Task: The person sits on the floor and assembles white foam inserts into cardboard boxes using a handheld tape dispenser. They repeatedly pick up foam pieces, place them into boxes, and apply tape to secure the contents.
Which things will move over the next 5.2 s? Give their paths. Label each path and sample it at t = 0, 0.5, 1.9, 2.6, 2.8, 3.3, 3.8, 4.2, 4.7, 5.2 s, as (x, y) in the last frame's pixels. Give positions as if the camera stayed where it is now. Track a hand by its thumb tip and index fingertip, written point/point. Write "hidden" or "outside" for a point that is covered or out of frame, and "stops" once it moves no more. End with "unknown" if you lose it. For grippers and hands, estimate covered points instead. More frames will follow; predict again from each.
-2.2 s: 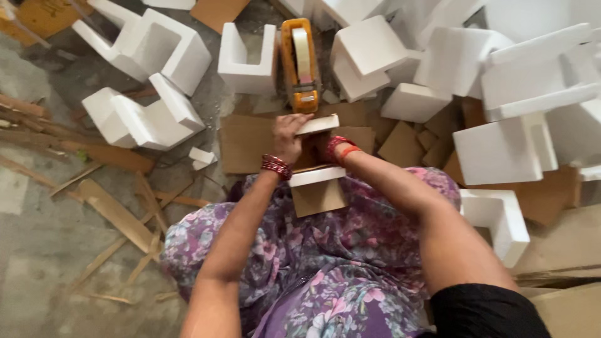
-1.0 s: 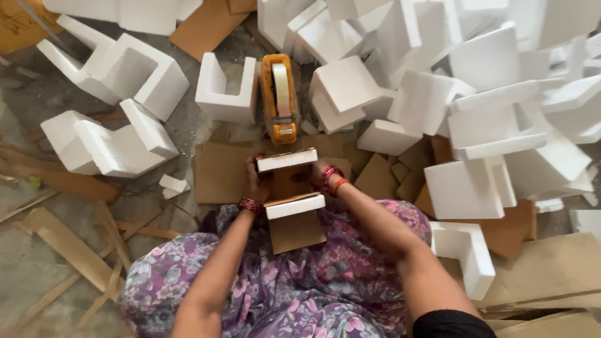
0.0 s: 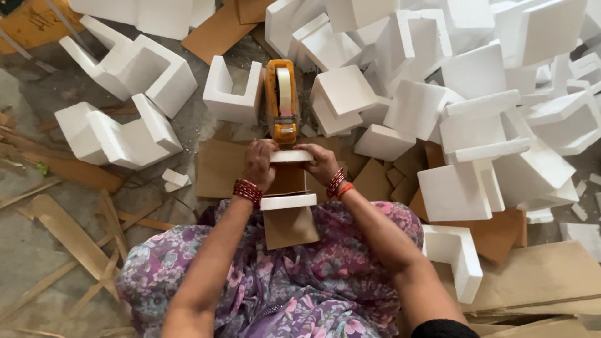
U-shaped foam insert with cardboard lining: (288, 179) (282, 178) (281, 185) (278, 183) (276, 182) (277, 184) stops
clear tape strip with pink end: hidden (295, 122) (300, 154) (300, 148) (309, 141) (314, 155) (329, 147) (318, 133) (299, 129) (298, 132)
left hand: (269, 161)/(277, 149) (271, 164)/(289, 149) (272, 168)/(289, 156) stops
right hand: (298, 163)/(297, 146) (306, 145)/(305, 129) (306, 177)/(303, 173) (311, 176)/(306, 177) (326, 163)/(321, 167) (322, 167)/(318, 168) (354, 155)/(347, 161) (331, 131)/(333, 130) (302, 130)/(302, 137) (297, 133)/(295, 138)

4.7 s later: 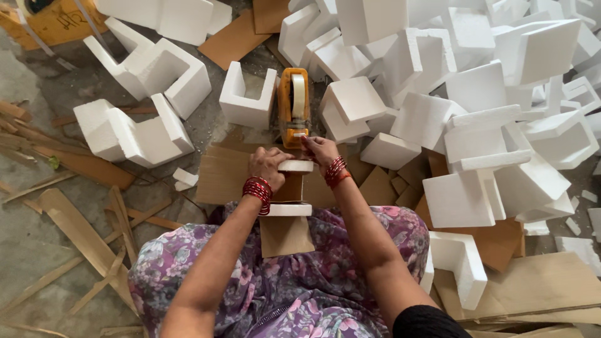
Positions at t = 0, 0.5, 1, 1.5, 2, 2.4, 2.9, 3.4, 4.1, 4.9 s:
U-shaped foam insert with cardboard lining: (288, 189) (288, 188) (289, 186) (296, 191) (285, 193) (287, 196) (299, 201) (337, 202) stops
clear tape strip with pink end: (302, 137) (301, 139) (303, 138) (323, 143) (346, 150) (336, 160) (348, 172) (347, 162) (335, 167) (317, 176)
left hand: (277, 172)/(293, 158) (275, 172)/(294, 159) (277, 173)/(295, 159) (283, 165)/(300, 153) (270, 178)/(289, 164) (269, 178)/(287, 164) (294, 185)/(292, 144) (335, 169)/(342, 165) (326, 174)/(318, 145) (311, 169)/(305, 152)
right hand: (306, 137)/(305, 144) (300, 141)/(299, 145) (303, 139)/(302, 143) (306, 141)/(306, 144) (364, 139)/(350, 144) (365, 153)/(360, 133) (390, 148)/(368, 142) (389, 153)/(363, 147) (336, 178)/(337, 173) (326, 195)/(327, 175)

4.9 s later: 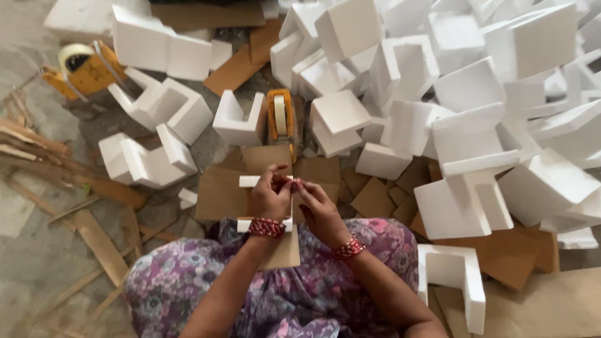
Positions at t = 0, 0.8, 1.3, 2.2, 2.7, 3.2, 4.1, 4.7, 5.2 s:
U-shaped foam insert with cardboard lining: (263, 204) (263, 204) (263, 204) (263, 204) (263, 204) (263, 204) (263, 204) (250, 193) (240, 169)
left hand: (292, 178)/(285, 163) (295, 153)/(303, 145) (357, 199)/(352, 168) (347, 192)/(352, 166) (351, 214)/(358, 187) (342, 239)/(352, 228) (296, 188)/(295, 142) (271, 188)/(275, 135) (259, 166)/(268, 154)
right hand: (302, 202)/(299, 182) (302, 201)/(297, 198) (334, 180)/(302, 166) (336, 177)/(310, 154) (345, 197)/(323, 175) (365, 189)/(339, 175) (510, 269)/(504, 258) (285, 182)/(276, 130) (284, 170)/(279, 150)

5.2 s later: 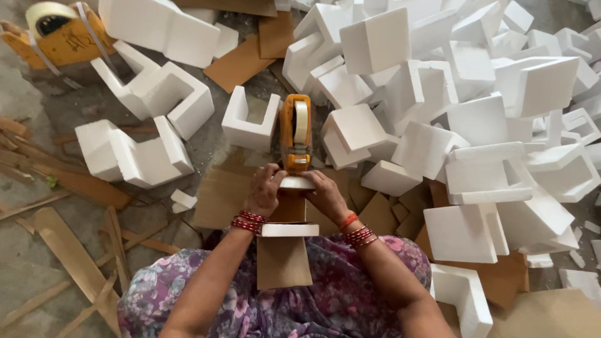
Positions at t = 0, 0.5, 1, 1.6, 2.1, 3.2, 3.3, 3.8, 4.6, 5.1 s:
U-shaped foam insert with cardboard lining: (289, 207) (291, 207) (297, 213) (292, 223) (297, 226) (295, 219) (291, 223) (295, 214) (298, 217) (301, 214)
clear tape strip: hidden hidden hidden hidden hidden hidden (300, 150) (308, 156) (308, 173) (312, 196)
left hand: (273, 185)/(284, 173) (277, 186)/(289, 175) (284, 195)/(295, 178) (289, 192)/(293, 179) (291, 189)/(302, 179) (286, 197)/(298, 185) (283, 200)/(296, 187) (286, 194)/(302, 182) stops
right hand: (302, 193)/(300, 173) (301, 194)/(300, 177) (294, 196)/(294, 172) (298, 201)/(295, 178) (304, 195)/(309, 182) (317, 143)/(316, 145) (310, 147)/(310, 154) (314, 175)/(314, 181) (317, 187)/(312, 188) (314, 206)/(320, 199)

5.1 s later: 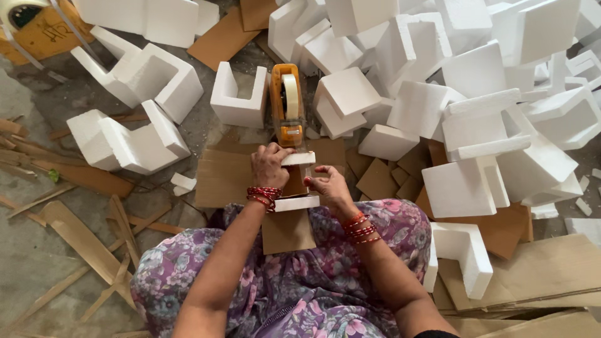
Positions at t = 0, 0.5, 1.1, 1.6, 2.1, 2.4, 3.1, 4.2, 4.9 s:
left hand: (279, 167)/(293, 151) (282, 170)/(293, 153) (295, 168)/(288, 154) (297, 169)/(288, 155) (301, 168)/(289, 157) (302, 167)/(290, 157) (301, 170)/(291, 159) (292, 172)/(291, 161) (293, 174)/(291, 164)
right hand: (309, 177)/(315, 170) (306, 167)/(314, 165) (318, 123)/(319, 118) (284, 101)/(292, 99) (285, 100)/(291, 96) (287, 105)/(293, 99) (283, 98)/(291, 80) (306, 138)/(306, 152) (294, 134)/(288, 139)

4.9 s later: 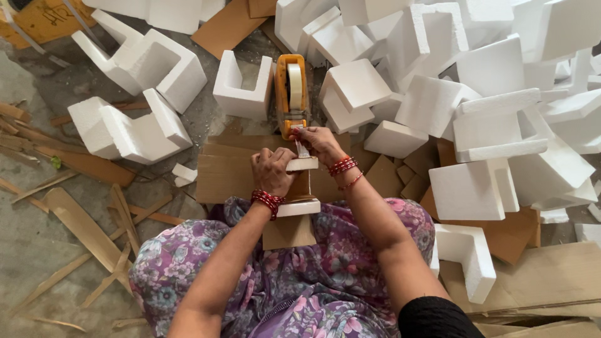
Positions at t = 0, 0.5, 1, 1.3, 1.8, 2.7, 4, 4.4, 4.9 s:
U-shaped foam insert with cardboard lining: (296, 186) (297, 186) (296, 183) (294, 182) (305, 177) (308, 179) (313, 178) (311, 178) (310, 182)
clear tape strip: hidden hidden hidden hidden hidden (303, 116) (306, 135) (302, 137) (301, 137)
left hand: (296, 170)/(294, 160) (296, 168)/(294, 158) (286, 166)/(292, 156) (283, 162)/(288, 153) (287, 159)/(299, 147) (297, 160)/(297, 144) (299, 167)/(304, 145) (298, 159)/(297, 145) (298, 171)/(297, 152)
right hand: (298, 129)/(292, 133) (295, 132)/(294, 137) (300, 150)/(300, 148) (311, 146)/(311, 136) (309, 160)/(315, 145) (302, 111)/(306, 120) (306, 170)/(308, 162) (312, 172)/(312, 171) (297, 126)/(302, 133)

